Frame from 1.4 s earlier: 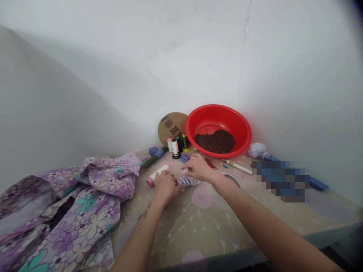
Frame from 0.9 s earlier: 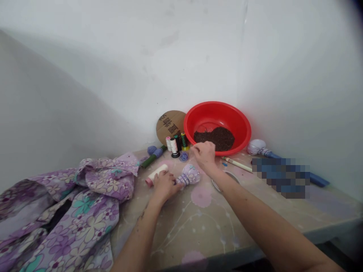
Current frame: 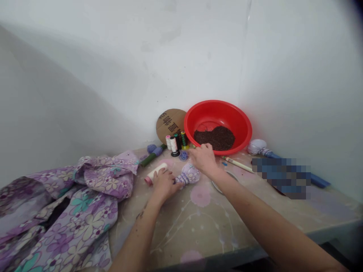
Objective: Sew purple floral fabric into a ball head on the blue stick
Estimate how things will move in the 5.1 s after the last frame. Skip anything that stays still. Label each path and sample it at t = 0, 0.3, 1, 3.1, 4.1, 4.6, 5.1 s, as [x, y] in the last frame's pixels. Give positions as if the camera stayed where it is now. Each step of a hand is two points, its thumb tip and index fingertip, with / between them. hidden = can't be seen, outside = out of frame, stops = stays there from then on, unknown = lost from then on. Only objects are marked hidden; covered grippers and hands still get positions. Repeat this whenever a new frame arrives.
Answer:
blue stick with purple floral fabric ball head: [182, 179] [178, 181] hidden [180, 167] [174, 162] [175, 167] [174, 170]
right hand: [193, 156]/[192, 156] [182, 176]/[182, 177] [194, 145]/[194, 151] [187, 178]/[183, 163] [180, 180]/[183, 176] [197, 166]/[197, 169] [197, 166]/[194, 163]

